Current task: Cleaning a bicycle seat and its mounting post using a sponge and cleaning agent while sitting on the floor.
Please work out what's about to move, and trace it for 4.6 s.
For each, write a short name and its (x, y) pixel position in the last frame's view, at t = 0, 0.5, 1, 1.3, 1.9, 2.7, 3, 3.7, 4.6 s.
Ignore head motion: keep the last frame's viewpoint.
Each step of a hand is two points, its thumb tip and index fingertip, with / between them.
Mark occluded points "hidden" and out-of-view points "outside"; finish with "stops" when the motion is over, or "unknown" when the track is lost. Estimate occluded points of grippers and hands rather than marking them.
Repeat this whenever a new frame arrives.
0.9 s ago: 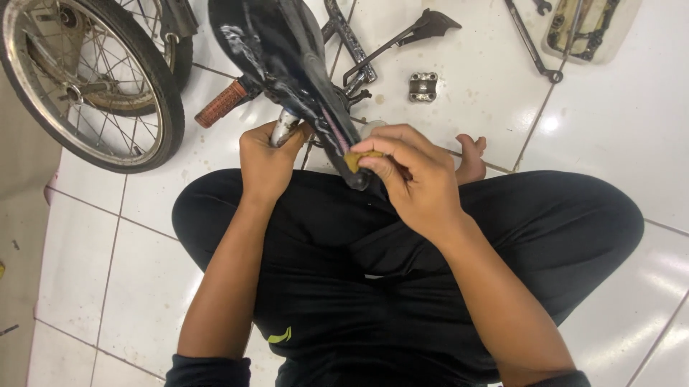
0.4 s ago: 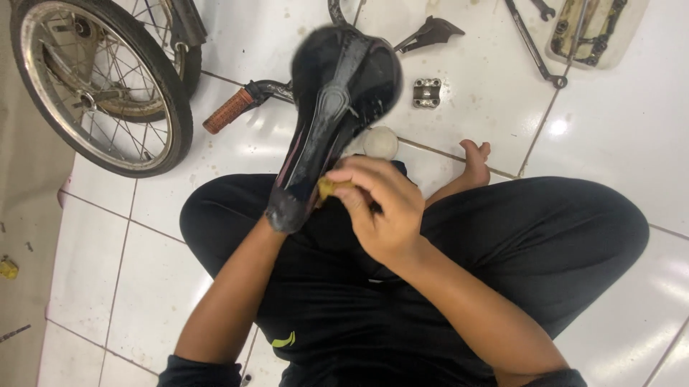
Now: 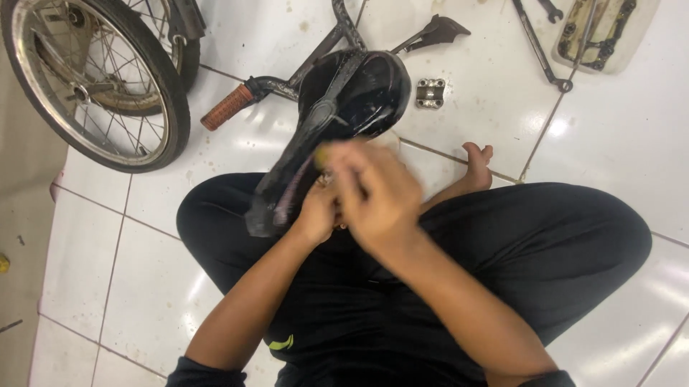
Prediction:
black bicycle seat with metal post: (328, 120) (330, 115) (325, 116) (328, 117) (335, 120) (336, 124) (338, 130) (363, 133) (348, 139)
small yellow sponge: (323, 157) (313, 149) (327, 153) (329, 155) (361, 140) (371, 137) (365, 129) (301, 196) (441, 102)
left hand: (348, 180)/(339, 199) (345, 178)/(334, 196) (346, 177)/(328, 194) (351, 179)/(332, 194) (357, 187)/(330, 201) (358, 185)/(332, 200) (360, 187)/(338, 202) (366, 192)/(347, 203) (362, 193)/(343, 206)
right hand: (339, 142)/(339, 139) (325, 146)/(327, 136) (333, 149)/(336, 144) (340, 152)/(339, 150) (370, 134)/(373, 132) (370, 135)/(375, 118) (362, 136)/(365, 113) (315, 192)/(306, 174) (437, 107)/(437, 89)

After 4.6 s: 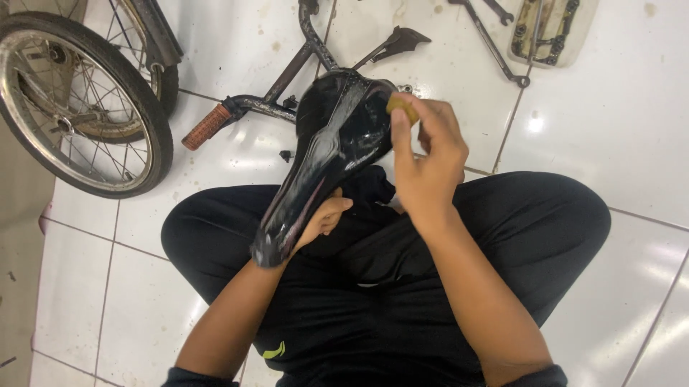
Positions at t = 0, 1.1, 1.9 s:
black bicycle seat with metal post: (326, 151) (307, 142) (284, 117)
small yellow sponge: (402, 109) (406, 103) (352, 155)
left hand: (344, 200)/(326, 214) (298, 189)/(286, 203) (282, 163)/(273, 166)
right hand: (398, 113)/(396, 98) (402, 111)/(400, 97) (365, 167)/(367, 165)

